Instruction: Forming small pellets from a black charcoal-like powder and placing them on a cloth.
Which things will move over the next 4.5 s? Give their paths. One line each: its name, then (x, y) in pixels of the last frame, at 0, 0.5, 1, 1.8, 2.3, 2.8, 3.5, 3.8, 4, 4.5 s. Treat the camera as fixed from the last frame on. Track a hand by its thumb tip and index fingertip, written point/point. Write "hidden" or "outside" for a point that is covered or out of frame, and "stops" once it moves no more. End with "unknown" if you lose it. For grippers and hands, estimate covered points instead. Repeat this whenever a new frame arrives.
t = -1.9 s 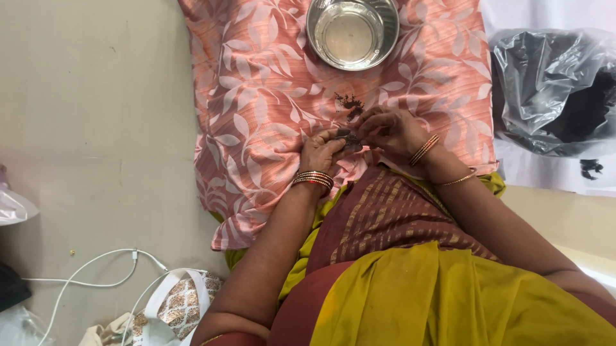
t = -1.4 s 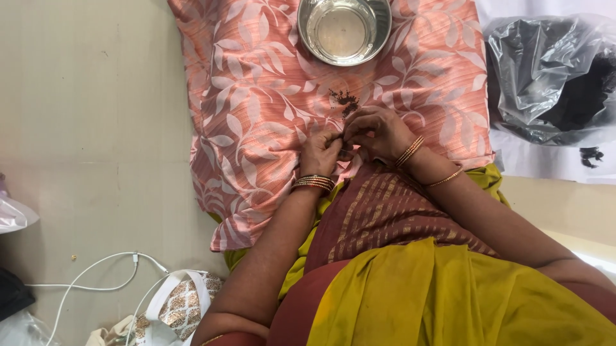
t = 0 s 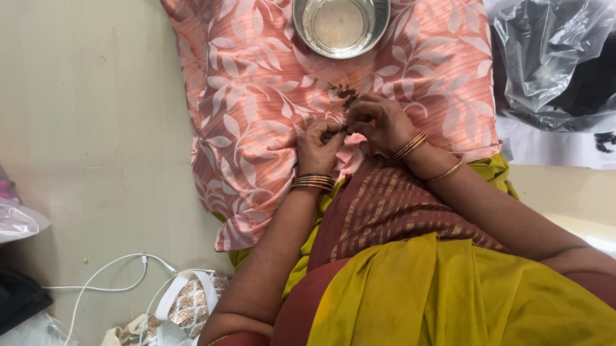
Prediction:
small dark mesh piece twisted into a pellet: (345, 130) (346, 128) (345, 130) (345, 135) (351, 138) (346, 137) (349, 137) (353, 136) (354, 138) (356, 133)
left hand: (342, 134)/(342, 129) (351, 135)/(344, 124) (344, 131)/(341, 126) (342, 137)/(331, 124) (347, 141)/(338, 123) (341, 134)/(327, 125) (346, 138)/(334, 124) (352, 137)/(357, 140) stops
right hand: (350, 129)/(350, 120) (349, 128)/(349, 119) (347, 131)/(346, 124) (350, 135)/(350, 130) (353, 137)/(356, 137) (349, 141)/(339, 109) (350, 142)/(343, 101) (352, 142)/(347, 105) (359, 138)/(361, 101) (360, 130)/(361, 106)

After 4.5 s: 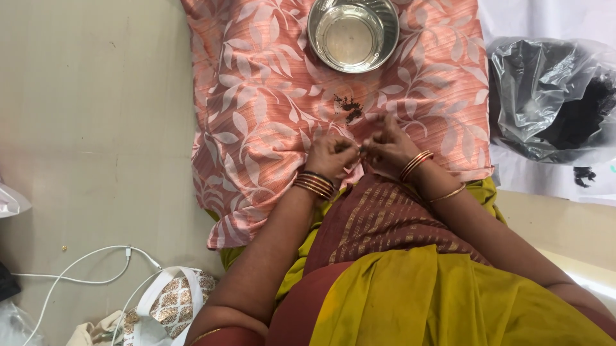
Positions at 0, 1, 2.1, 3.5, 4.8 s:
right hand: (365, 146)/(367, 123) (369, 144)/(371, 154) (372, 134)/(389, 111) (367, 162)/(366, 150) (368, 159)/(368, 159)

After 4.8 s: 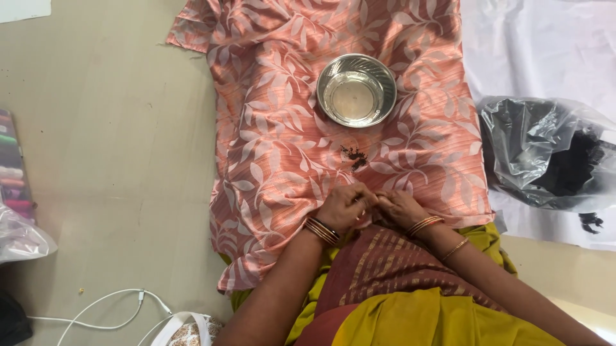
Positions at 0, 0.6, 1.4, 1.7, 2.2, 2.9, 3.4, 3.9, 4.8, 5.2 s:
small dark mesh piece twisted into a pellet: (374, 198) (370, 197) (374, 199) (374, 195) (375, 197) outside (614, 188) (614, 188) hidden hidden
small dark mesh square: hidden hidden (496, 216) (496, 216) (496, 216) (496, 216) (496, 216) (494, 216) (360, 195) (341, 175)
left hand: (372, 198)/(370, 202) (365, 190)/(370, 200) (370, 200)/(368, 199) (369, 201)/(366, 200) (371, 203)/(369, 201) (362, 197)/(362, 183) (361, 197)/(359, 193) (360, 200)/(360, 201) (357, 186)/(358, 187) (336, 173)/(335, 173)
right hand: (376, 202)/(377, 202) (377, 210)/(372, 186) (373, 204)/(379, 209) (374, 194)/(379, 207) (372, 192)/(381, 206) (609, 195)/(591, 199) (584, 206)/(588, 213) (491, 215)/(494, 211) (367, 185)/(367, 175) (374, 198)/(372, 179)

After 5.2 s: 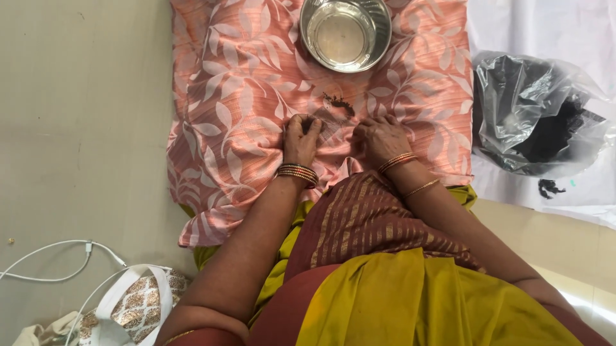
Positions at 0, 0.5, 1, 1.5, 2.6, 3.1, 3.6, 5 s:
clump of black shredded bits: (340, 104) (340, 104) (340, 104) (340, 104) (349, 104) (350, 103) (350, 109) (338, 122)
left hand: (319, 120)/(317, 121) (316, 118)/(316, 122) (313, 114)/(313, 119) (313, 114)/(314, 120) (320, 113)/(317, 114) (327, 121)/(319, 113) (325, 123)/(321, 113) (332, 133)/(334, 117)
right hand: (355, 151)/(354, 131) (342, 142)/(336, 133) (343, 140)/(339, 115) (330, 133)/(325, 108) (359, 105)/(358, 95) (357, 109)/(350, 89) (352, 124)/(345, 103) (346, 124)/(345, 117)

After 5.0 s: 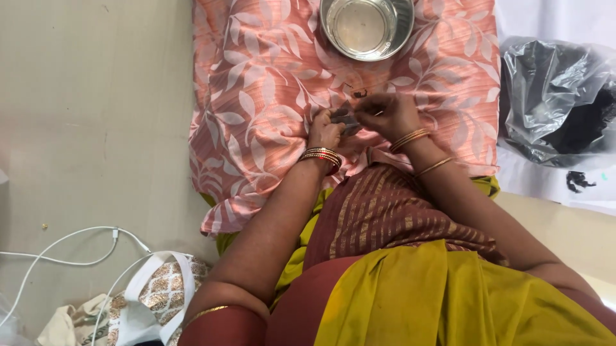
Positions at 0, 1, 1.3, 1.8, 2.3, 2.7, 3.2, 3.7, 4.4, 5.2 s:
clump of black shredded bits: (350, 113) (343, 117) (344, 118) (347, 124) (345, 125) (340, 125) (347, 126) (345, 125) hidden hidden
left hand: (345, 126)/(347, 110) (347, 126)/(354, 116) (348, 127)/(355, 115) (349, 132)/(354, 118) (345, 133)/(350, 120) (340, 132)/(346, 122) (344, 131)/(349, 122) (339, 125)/(342, 119) (339, 121)/(338, 117) (347, 125)/(348, 121)
right hand: (358, 115)/(358, 107) (357, 115)/(350, 109) (359, 115)/(349, 112) (372, 100)/(369, 94) (361, 124)/(362, 111) (361, 121)/(356, 103) (361, 140)/(360, 126) (362, 127)/(360, 120) (358, 124)/(358, 118) (356, 128)/(355, 112)

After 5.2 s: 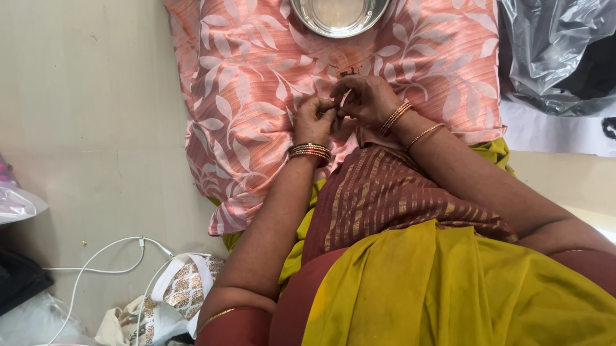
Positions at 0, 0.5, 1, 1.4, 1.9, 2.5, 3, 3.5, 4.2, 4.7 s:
small dark mesh square: (336, 112) (333, 106) (338, 103) (339, 106) (340, 106) (342, 110) (342, 107) (334, 105) (350, 114) (340, 109)
left hand: (334, 109)/(334, 105) (325, 103)/(327, 99) (340, 110)/(336, 104) (337, 106)/(331, 104) (341, 109)/(340, 107) (340, 113)/(340, 110) (338, 105)/(339, 105) (339, 109)/(338, 106) (344, 118)/(346, 115) (336, 107)/(334, 106)
right hand: (340, 112)/(336, 94) (342, 101)/(340, 94) (343, 101)/(342, 95) (344, 105)/(341, 100) (343, 103)/(340, 98) (349, 113)/(335, 105) (341, 106)/(341, 101) (359, 122)/(331, 99) (354, 116)/(364, 120) (348, 113)/(337, 89)

